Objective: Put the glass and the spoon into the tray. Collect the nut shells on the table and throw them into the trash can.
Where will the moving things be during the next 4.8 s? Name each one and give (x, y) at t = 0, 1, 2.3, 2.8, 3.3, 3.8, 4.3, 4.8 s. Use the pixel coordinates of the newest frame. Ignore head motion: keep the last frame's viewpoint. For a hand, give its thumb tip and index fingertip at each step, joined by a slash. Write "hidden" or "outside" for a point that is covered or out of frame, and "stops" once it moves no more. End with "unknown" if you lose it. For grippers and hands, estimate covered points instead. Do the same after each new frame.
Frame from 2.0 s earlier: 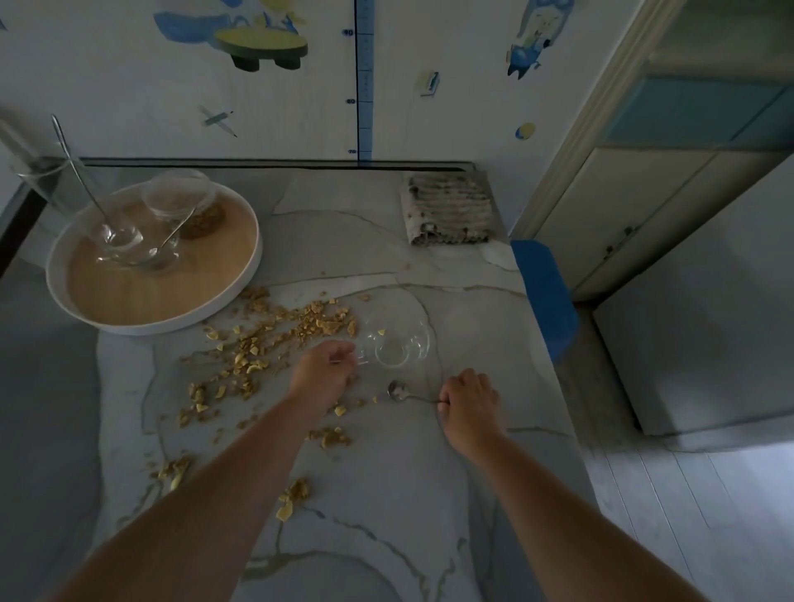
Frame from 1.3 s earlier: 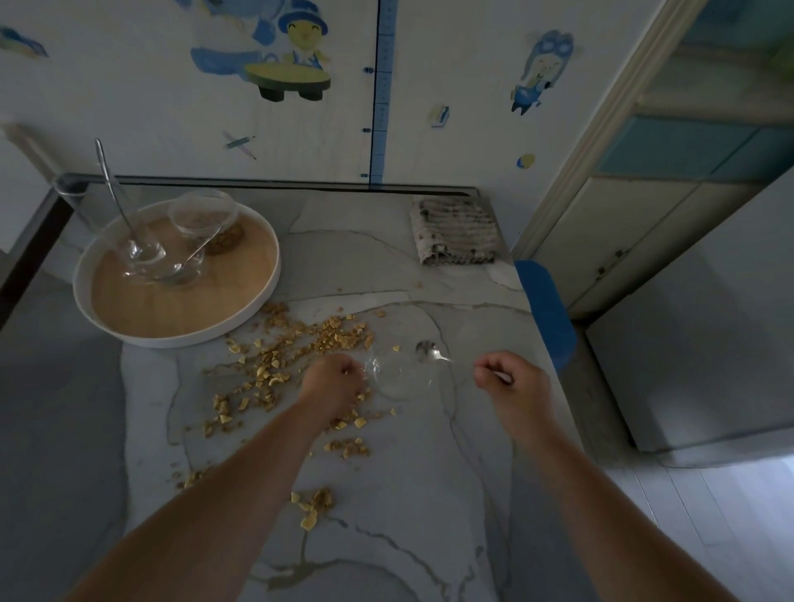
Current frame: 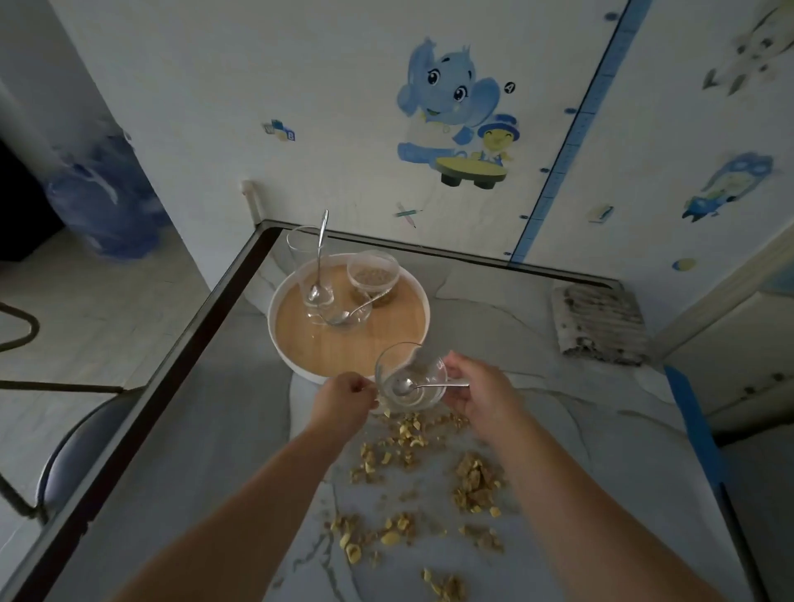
clear glass cup with handle: (411, 376) (398, 309) stops
small metal spoon: (426, 385) (404, 310) (411, 312) stops
handful of brown nut shells: hidden hidden hidden hidden (385, 528) (403, 527) (405, 517) (395, 506)
left hand: (372, 389)/(375, 396) (375, 321)/(375, 322) (391, 417)/(390, 416) (382, 517)/(383, 509) (395, 515)/(400, 521) (415, 496)/(417, 519) (409, 480)/(432, 503) (404, 475)/(419, 491)
right hand: (447, 355)/(440, 364) (418, 294)/(413, 297) (470, 393)/(465, 396) (455, 570)/(460, 537) (456, 557)/(457, 546) (472, 521)/(473, 507) (462, 507)/(466, 495) (453, 489)/(450, 470)

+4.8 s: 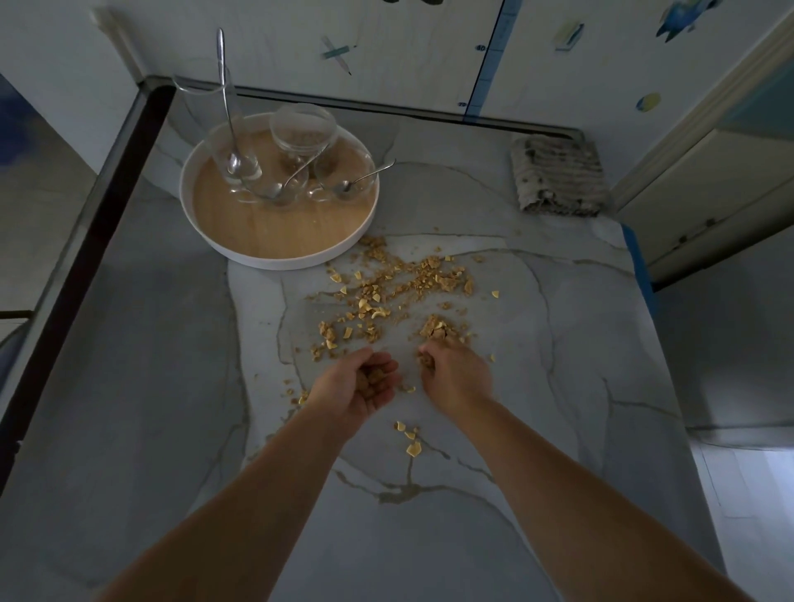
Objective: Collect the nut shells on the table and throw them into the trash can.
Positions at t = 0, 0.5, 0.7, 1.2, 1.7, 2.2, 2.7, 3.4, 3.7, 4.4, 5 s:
handful of brown nut shells: (367, 380) (385, 370) (384, 370) (384, 364) (395, 360) (375, 358) (387, 350) (374, 350) (367, 353) (389, 353) (393, 351)
left hand: (373, 351)/(390, 362) (390, 342)/(405, 353) (396, 353)/(402, 350) (392, 339)/(405, 345) (402, 339)/(408, 345) (371, 327)/(382, 335) (389, 320)/(404, 330) (376, 323)/(385, 330) (366, 322)/(379, 329) (385, 324)/(405, 333) (389, 321)/(404, 326)
right hand: (425, 356)/(420, 340) (417, 352)/(419, 331) (445, 356)/(448, 341) (456, 337)/(454, 339) (445, 329)/(447, 331) (443, 338)/(443, 334) (430, 316)/(429, 311) (415, 325)/(415, 309) (413, 331)/(413, 329) (458, 334)/(458, 320) (449, 315)/(449, 315)

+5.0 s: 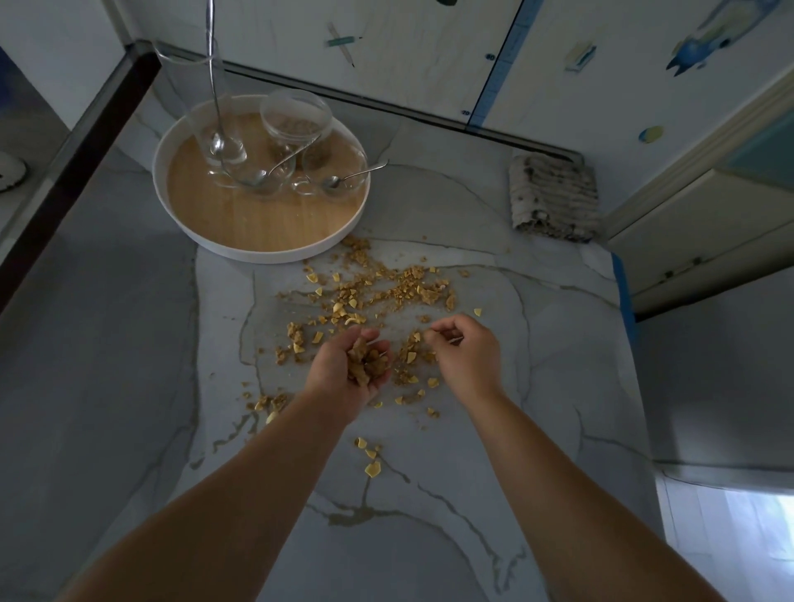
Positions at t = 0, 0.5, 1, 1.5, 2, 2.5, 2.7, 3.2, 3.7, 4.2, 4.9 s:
handful of brown nut shells: (365, 361) (377, 346) (367, 323) (394, 329) (377, 322) (366, 305) (354, 307) (338, 306) (300, 302) (299, 296) (296, 294)
handful of brown nut shells: hidden hidden hidden hidden hidden (451, 279) (430, 266) (419, 252) (368, 234) (405, 245) (356, 238)
left hand: (365, 328)/(380, 336) (382, 313)/(392, 320) (366, 295)/(386, 303) (392, 299)/(411, 305) (383, 292)/(396, 295) (365, 277)/(382, 280) (353, 278)/(368, 280) (338, 277)/(353, 276) (302, 271)/(313, 269) (301, 268)/(313, 266) (297, 266)/(309, 264)
right hand: (429, 329)/(429, 329) (444, 307)/(443, 295) (428, 293)/(434, 290) (410, 301)/(407, 306) (442, 298)/(456, 296) (450, 269)/(441, 262) (419, 265)/(427, 264) (424, 250)/(427, 247) (354, 237)/(370, 228) (393, 225)/(391, 228) (348, 236)/(361, 226)

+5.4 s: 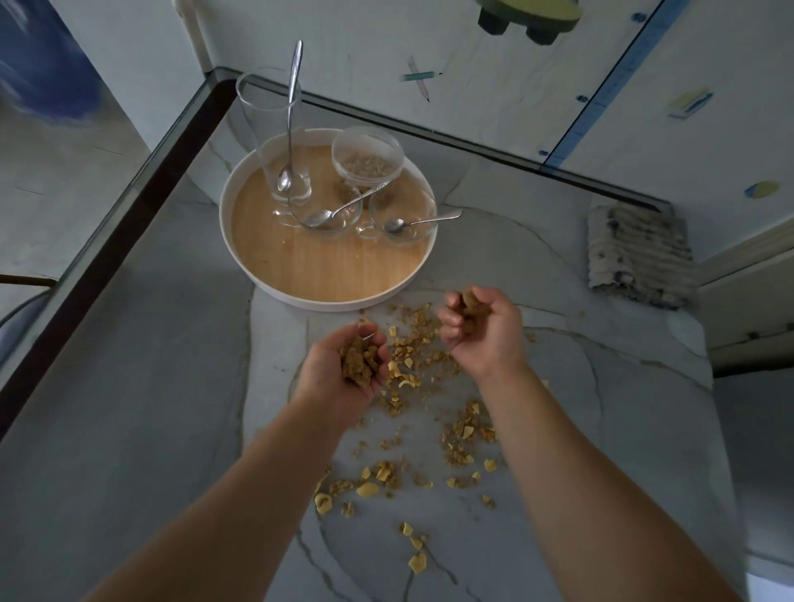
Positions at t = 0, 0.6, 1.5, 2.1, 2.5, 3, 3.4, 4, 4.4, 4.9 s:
handful of brown nut shells: (360, 361) (328, 363) (274, 415) (246, 430) (260, 433) (258, 444) (255, 466) (264, 473) (268, 475) (281, 471)
handful of brown nut shells: (471, 312) (427, 311) (386, 387) (374, 429) (370, 462) (360, 462) (353, 462) (375, 467) (395, 487) (424, 516)
left hand: (365, 326)/(378, 329) (333, 328)/(346, 330) (278, 375)/(290, 381) (252, 390)/(261, 399) (269, 392)/(280, 403) (269, 402)/(280, 413) (264, 422)/(275, 435) (272, 429)/(284, 442) (280, 430)/(292, 443) (288, 429)/(303, 441)
right hand: (463, 292)/(466, 300) (421, 306)/(429, 303) (347, 395)/(368, 388) (349, 396)/(360, 401) (379, 451)/(364, 421) (325, 468)/(331, 445) (324, 460)/(327, 472) (348, 470)/(347, 460) (345, 477)/(346, 457) (408, 481)/(418, 491)

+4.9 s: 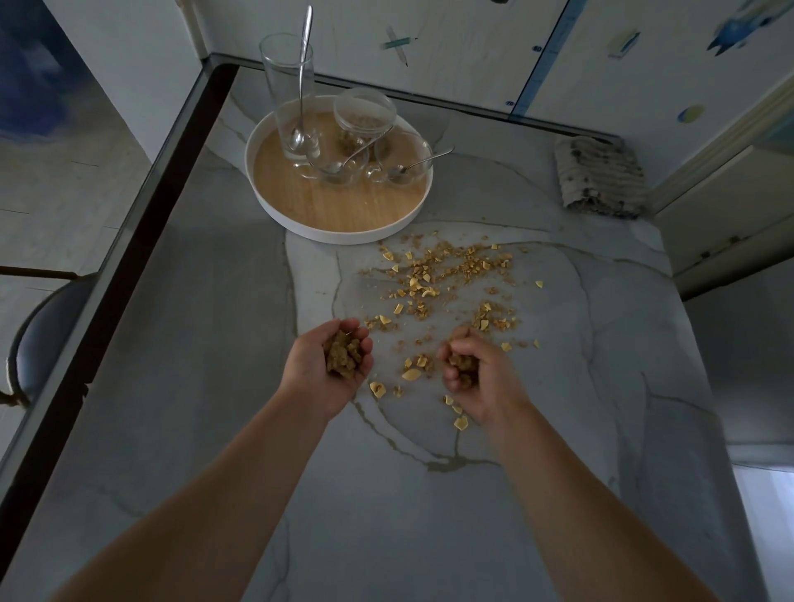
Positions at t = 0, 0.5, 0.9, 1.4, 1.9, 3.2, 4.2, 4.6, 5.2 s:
handful of brown nut shells: (345, 353) (343, 354) (338, 360) (360, 348) (377, 333) (431, 322) outside outside (764, 432)
handful of brown nut shells: (464, 366) (462, 350) (436, 365) (493, 355) (505, 329) (532, 342) outside outside (785, 411)
left hand: (344, 322)/(360, 324) (343, 324)/(360, 326) (338, 330)/(353, 333) (361, 321)/(376, 323) (380, 305)/(396, 305) (431, 291)/(453, 293) outside outside (739, 415)/(763, 404)
right hand: (447, 348)/(458, 345) (434, 351)/(439, 358) (427, 361)/(430, 359) (478, 321)/(475, 331) (490, 315)/(483, 321) (545, 303)/(528, 300) outside outside (787, 385)/(781, 388)

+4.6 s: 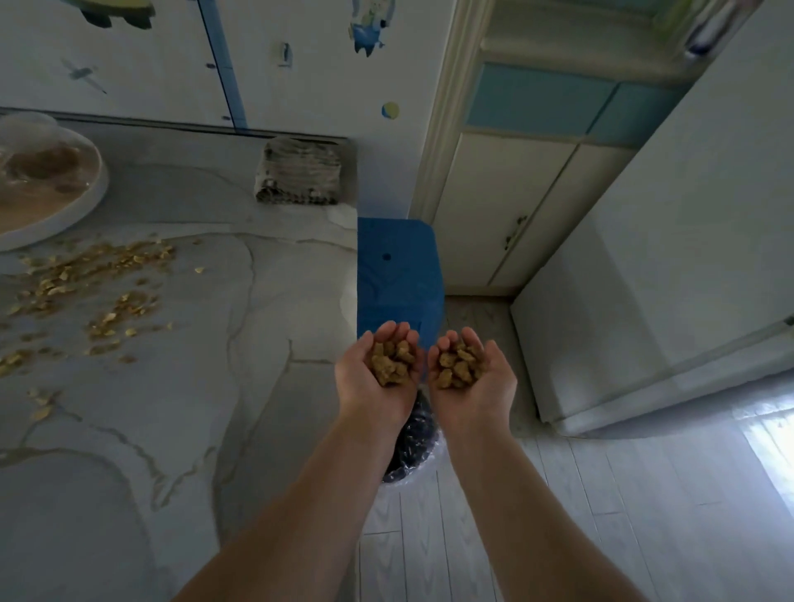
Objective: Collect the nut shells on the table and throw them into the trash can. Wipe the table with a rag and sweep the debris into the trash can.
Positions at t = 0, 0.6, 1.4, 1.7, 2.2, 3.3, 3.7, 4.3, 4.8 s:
handful of brown nut shells: (392, 361) (436, 374) (387, 419) hidden hidden hidden hidden hidden hidden
handful of brown nut shells: (458, 365) (464, 352) (395, 409) hidden hidden hidden hidden hidden hidden
left hand: (376, 331)/(397, 323) (417, 363)/(430, 347) (373, 413)/(379, 405) (367, 414)/(371, 406) (402, 365)/(402, 356) (135, 382)/(136, 367) (144, 311)/(167, 298) (203, 200)/(215, 198) (182, 190)/(187, 175)
right hand: (480, 336)/(461, 328) (468, 328)/(454, 330) (396, 390)/(384, 396) (401, 387)/(385, 395) (428, 343)/(421, 344) (239, 345)/(219, 344) (241, 297)/(222, 281) (266, 207)/(256, 202) (256, 157)/(293, 137)

